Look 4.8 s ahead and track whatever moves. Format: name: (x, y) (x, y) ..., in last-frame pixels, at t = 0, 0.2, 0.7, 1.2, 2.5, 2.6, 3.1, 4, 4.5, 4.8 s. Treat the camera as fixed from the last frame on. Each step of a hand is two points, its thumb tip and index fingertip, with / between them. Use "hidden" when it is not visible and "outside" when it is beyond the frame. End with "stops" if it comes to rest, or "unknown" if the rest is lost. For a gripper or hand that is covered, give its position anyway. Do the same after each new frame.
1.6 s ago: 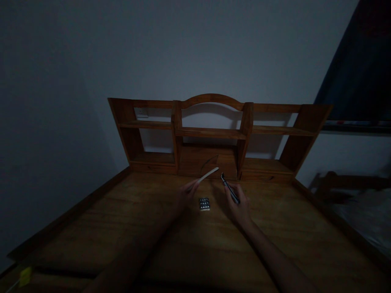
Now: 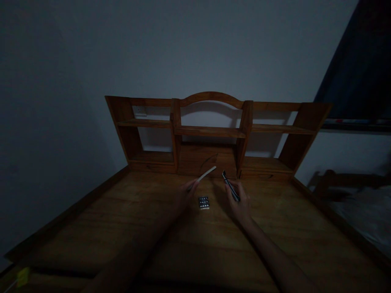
white toothbrush: (202, 177) (206, 179) (207, 180) (208, 181) (207, 179) (204, 177) (202, 177) (207, 180) stops

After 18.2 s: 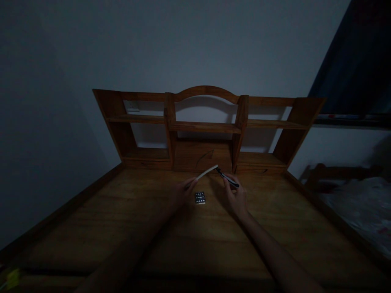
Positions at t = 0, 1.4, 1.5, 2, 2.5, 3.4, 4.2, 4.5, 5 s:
white toothbrush: (202, 175) (204, 177) (198, 173) (193, 169) (194, 170) (194, 170) (198, 172) (204, 175) (206, 177)

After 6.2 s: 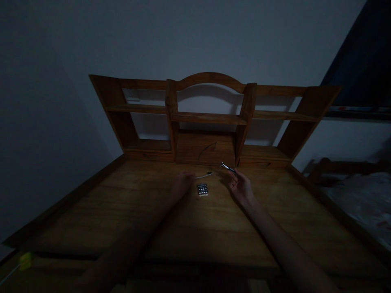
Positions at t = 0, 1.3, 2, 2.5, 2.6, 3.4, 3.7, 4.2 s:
black and silver razor handle: (231, 169) (227, 174) (218, 186) (219, 185) (219, 185) (219, 183) stops
razor blade cartridge: (222, 164) (219, 162) (206, 180) (205, 180) (205, 179) stops
left hand: (196, 177)/(197, 176) (202, 178)/(202, 175) (204, 184)/(209, 180) (203, 182)/(208, 179) (203, 182)/(208, 179) stops
right hand: (235, 172)/(234, 170) (228, 175)/(224, 171) (214, 186)/(215, 188) (214, 186)/(215, 189) (215, 186)/(215, 189) (214, 186)/(214, 188) (215, 186)/(214, 188) (218, 182)/(215, 185)

